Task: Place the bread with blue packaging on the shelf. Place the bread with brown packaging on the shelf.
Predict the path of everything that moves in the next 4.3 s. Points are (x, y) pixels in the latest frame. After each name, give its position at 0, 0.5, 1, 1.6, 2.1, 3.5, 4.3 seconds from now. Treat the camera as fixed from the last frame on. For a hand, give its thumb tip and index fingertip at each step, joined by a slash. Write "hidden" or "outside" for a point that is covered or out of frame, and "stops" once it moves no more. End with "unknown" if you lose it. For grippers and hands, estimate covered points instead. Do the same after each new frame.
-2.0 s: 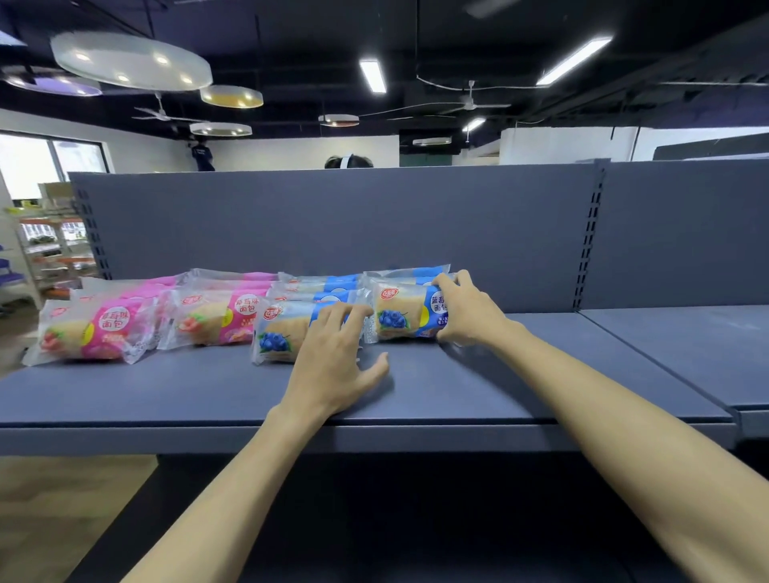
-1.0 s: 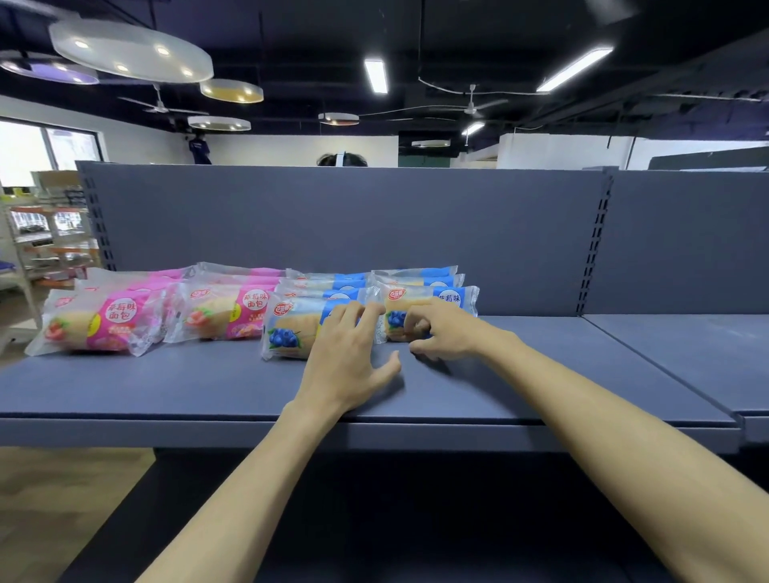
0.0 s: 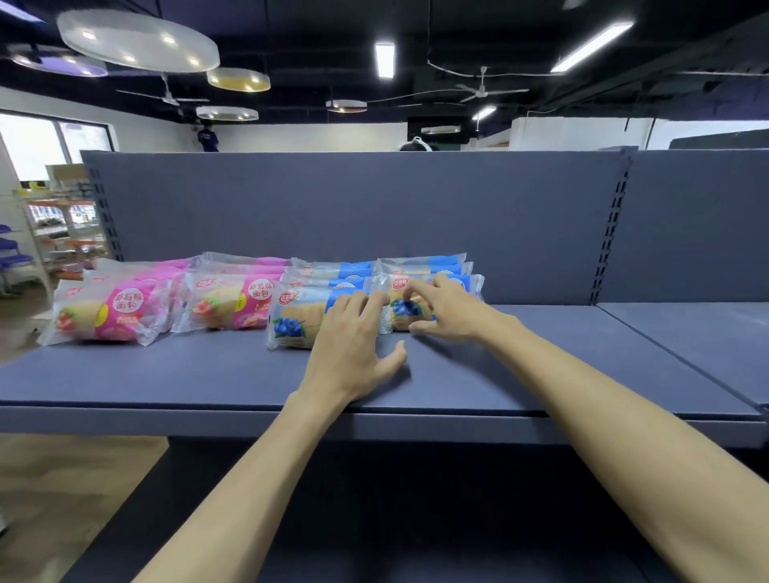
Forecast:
left hand: (400, 342)/(385, 308) (398, 344)/(384, 313) (355, 386)/(342, 338) (101, 429)/(94, 362) outside outside outside
right hand: (410, 325)/(406, 299) (431, 346)/(412, 303) (416, 356)/(403, 306) (165, 385)/(147, 327) outside/(64, 532) outside outside

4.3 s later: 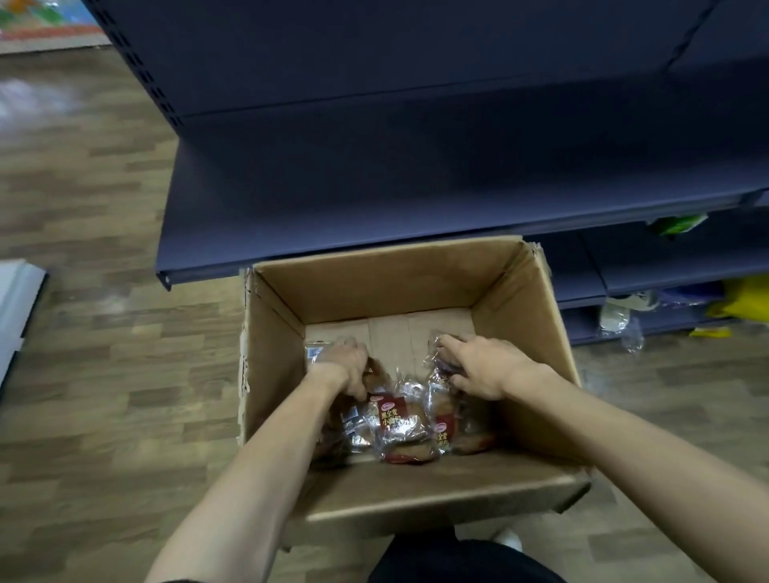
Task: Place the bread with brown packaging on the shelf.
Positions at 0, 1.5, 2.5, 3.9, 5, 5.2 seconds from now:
small brown-packaged bread: (371, 376) outside outside outside outside outside
left hand: (361, 397)/(361, 354) outside outside outside outside outside
right hand: (453, 376)/(440, 339) outside outside outside outside outside

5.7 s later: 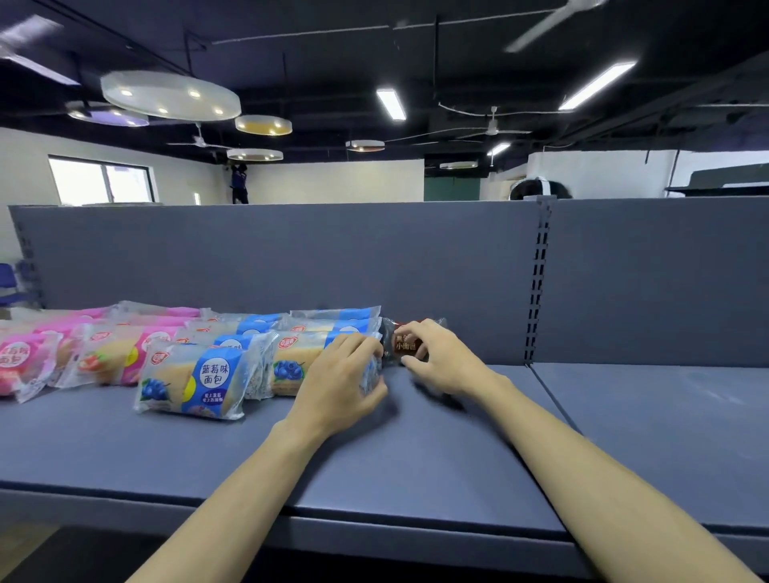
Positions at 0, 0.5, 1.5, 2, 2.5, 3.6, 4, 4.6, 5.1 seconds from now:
left hand: (377, 381)/(376, 362) (365, 402)/(362, 376) outside outside outside outside outside outside outside
right hand: (405, 360)/(394, 338) (443, 376)/(425, 339) outside outside outside outside outside outside outside

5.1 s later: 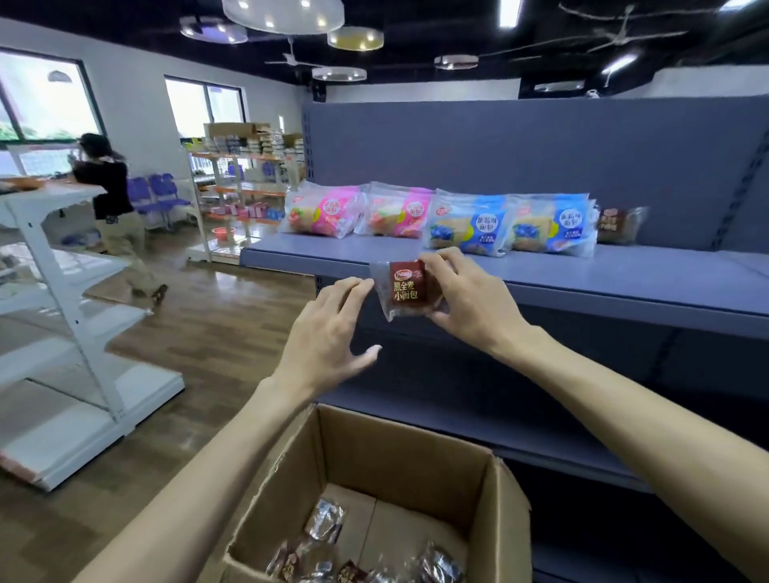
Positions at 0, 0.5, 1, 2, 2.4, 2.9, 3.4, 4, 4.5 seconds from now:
small brown-packaged bread: (407, 288) (595, 221) (666, 204) (619, 217) (618, 221) (621, 224) (621, 218) (625, 218) (623, 225)
left hand: (378, 348)/(368, 285) (565, 292)/(566, 235) (632, 253)/(631, 223) (610, 248)/(607, 229) (609, 247)/(605, 231) (609, 248)/(605, 232) (601, 249)/(602, 231) (602, 253)/(600, 234) (575, 253)/(573, 230)
right hand: (426, 313)/(424, 259) (599, 256)/(623, 206) (683, 223)/(696, 199) (613, 237)/(637, 221) (617, 236)/(634, 215) (613, 234)/(615, 213) (611, 232)/(606, 222) (621, 243)/(609, 229) (664, 243)/(636, 217)

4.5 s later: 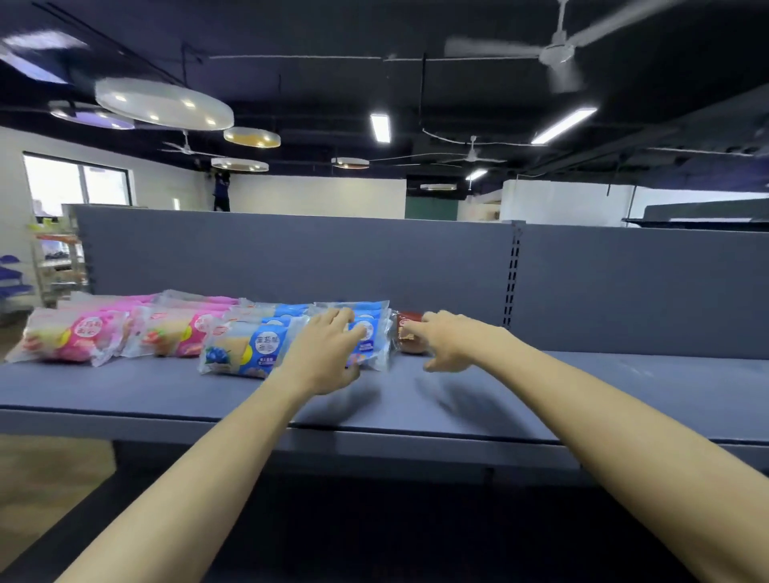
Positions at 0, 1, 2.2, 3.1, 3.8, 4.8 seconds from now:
small brown-packaged bread: hidden hidden outside outside outside (89, 540)
left hand: (348, 376)/(348, 350) outside outside outside outside outside/(8, 548)
right hand: (425, 363)/(405, 334) (57, 466)/(34, 426) outside outside outside (130, 557)/(117, 497)

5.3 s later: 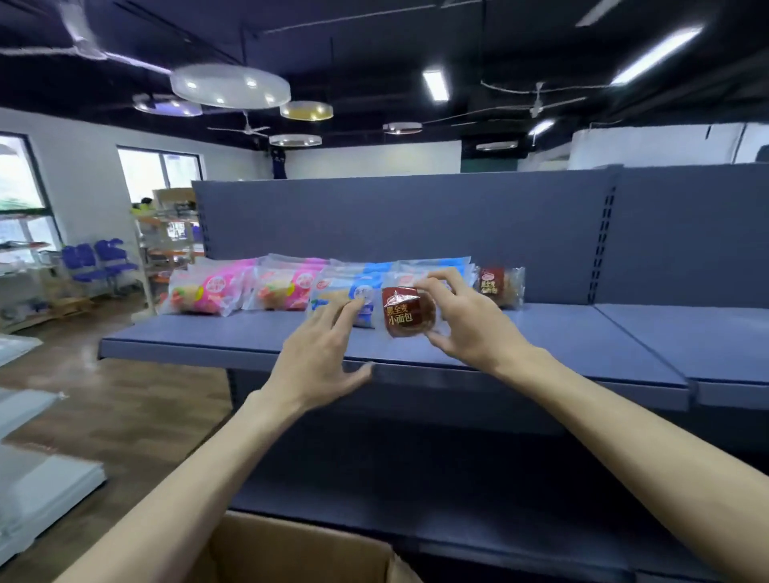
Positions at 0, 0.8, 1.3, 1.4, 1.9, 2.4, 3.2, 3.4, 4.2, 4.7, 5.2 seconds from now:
small brown-packaged bread: (407, 310) (543, 273) (508, 281) stops
left hand: (372, 364)/(364, 300) (500, 327)/(492, 296) (496, 319)/(489, 295) (495, 319)/(489, 294) (495, 318)/(488, 294) (495, 319)/(487, 296) (497, 317)/(487, 299) (497, 317)/(487, 301) (496, 320)/(488, 301) (493, 331)/(485, 305) (310, 351)/(312, 315)
right hand: (429, 333)/(416, 288) (569, 290)/(559, 262) (530, 296)/(522, 269) (525, 297)/(520, 270) (512, 304)/(513, 275) (509, 309)/(512, 276) (514, 310)/(510, 274) (504, 301)/(507, 278) (498, 303)/(500, 294) (547, 344)/(529, 314) (369, 343)/(355, 309)

